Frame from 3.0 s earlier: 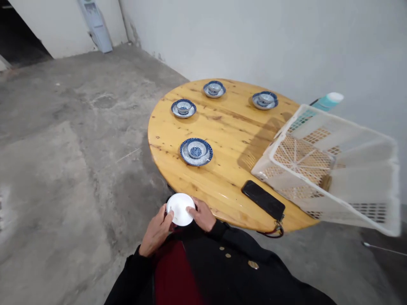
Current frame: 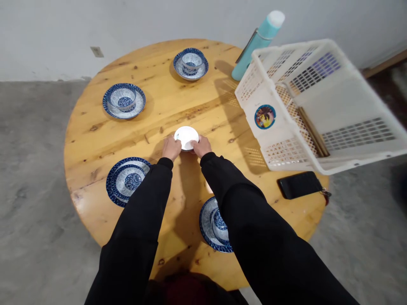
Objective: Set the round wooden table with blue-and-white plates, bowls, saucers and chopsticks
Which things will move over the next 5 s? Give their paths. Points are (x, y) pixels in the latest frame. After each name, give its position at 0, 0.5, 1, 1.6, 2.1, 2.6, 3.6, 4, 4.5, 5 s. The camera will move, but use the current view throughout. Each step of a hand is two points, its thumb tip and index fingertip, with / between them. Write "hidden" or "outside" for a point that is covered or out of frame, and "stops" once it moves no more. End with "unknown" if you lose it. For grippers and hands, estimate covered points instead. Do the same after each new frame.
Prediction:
small white saucer: (186, 136) (187, 138) (187, 138) (190, 134) (280, 177) (279, 209) (273, 210) (274, 211) (275, 212) (269, 214)
left hand: (177, 141)/(179, 140) (177, 135)/(177, 133) (177, 137)/(174, 135) (176, 136)/(177, 132) (218, 195)/(216, 186) (236, 280)/(227, 263) (245, 293)/(239, 278) (243, 291)/(237, 276) (240, 289)/(234, 273) (240, 301)/(230, 283)
right hand: (191, 141)/(191, 139) (196, 139)/(196, 138) (197, 140)/(197, 140) (200, 137)/(201, 137) (285, 179)/(285, 186) (284, 212)/(281, 215) (278, 215)/(274, 213) (278, 216)/(274, 215) (278, 216)/(276, 215) (322, 238)/(315, 240)

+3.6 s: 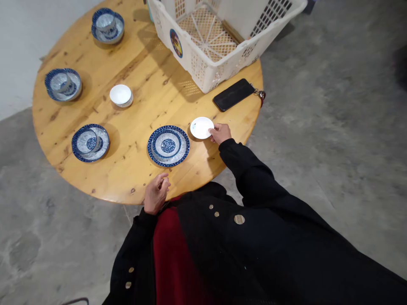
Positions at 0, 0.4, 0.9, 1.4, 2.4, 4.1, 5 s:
small white saucer: (120, 94) (120, 94) (120, 94) (120, 94) (120, 94) (129, 97) (118, 160)
left hand: (168, 180)/(170, 177) (168, 180)/(170, 177) (169, 181)/(170, 177) (168, 187)/(169, 184) (91, 227)/(101, 219) (61, 143)/(71, 143) (100, 176)/(104, 179)
right hand: (209, 131)/(208, 132) (209, 132)/(208, 133) (208, 132)/(209, 133) (234, 131)/(233, 135) (148, 207)/(150, 204) (135, 100)/(136, 107) (125, 163)/(126, 168)

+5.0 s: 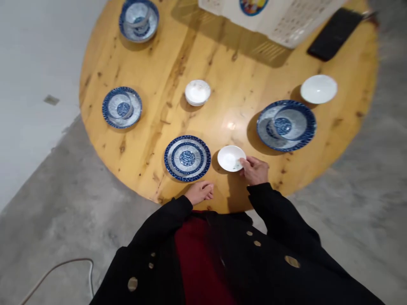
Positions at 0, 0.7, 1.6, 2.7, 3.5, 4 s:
small white saucer: (231, 158) (223, 157) (226, 151) (226, 152) (227, 152) (223, 155)
left hand: (215, 186)/(214, 188) (187, 175)/(189, 182) (228, 159)/(227, 167) (226, 159)/(227, 167) (227, 159)/(229, 168) (228, 186)/(225, 191)
right hand: (239, 159)/(238, 165) (232, 156)/(231, 163) (237, 149)/(237, 157) (238, 151)/(235, 154) (238, 150)/(235, 153) (253, 160)/(247, 162)

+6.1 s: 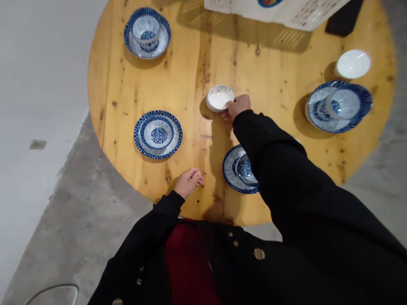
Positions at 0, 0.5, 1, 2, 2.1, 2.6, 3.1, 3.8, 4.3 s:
small white saucer: (221, 97) (217, 101) (217, 100) (221, 95) (221, 95) (226, 93) (191, 156) stops
left hand: (202, 173)/(202, 175) (156, 152)/(163, 158) (152, 149)/(157, 155) (156, 149)/(163, 157) (165, 153)/(171, 161) (198, 131)/(201, 133) (186, 163)/(185, 170) (183, 162)/(181, 171) (182, 162)/(180, 171)
right hand: (226, 104)/(224, 107) (221, 111)/(219, 108) (220, 109)/(219, 108) (229, 101)/(228, 102) (229, 103)/(229, 102) (235, 100)/(235, 97) (201, 158)/(202, 153) (198, 160)/(201, 154) (196, 160)/(200, 154)

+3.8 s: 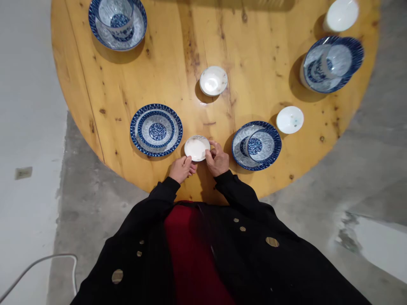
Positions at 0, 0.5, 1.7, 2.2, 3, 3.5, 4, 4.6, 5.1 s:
small white saucer: (214, 80) (214, 80) hidden (198, 102) (162, 202) (148, 212) (52, 191) (78, 133) (95, 80)
left hand: (192, 156)/(192, 165) (191, 156)/(191, 166) (181, 164)/(181, 172) (173, 174)/(174, 182) (160, 194)/(160, 197) (142, 202)/(146, 194) (67, 183)/(78, 176) (87, 138)/(95, 126) (103, 89)/(109, 87)

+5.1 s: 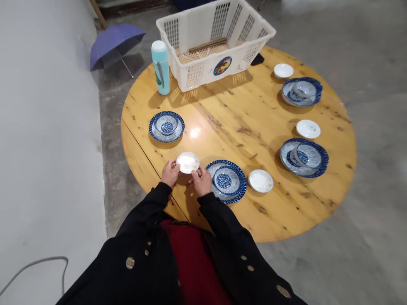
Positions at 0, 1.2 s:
small white saucer: (188, 162) (186, 150)
left hand: (181, 165)/(180, 162) (178, 150)/(179, 147)
right hand: (193, 171)/(193, 167) (187, 158)/(189, 157)

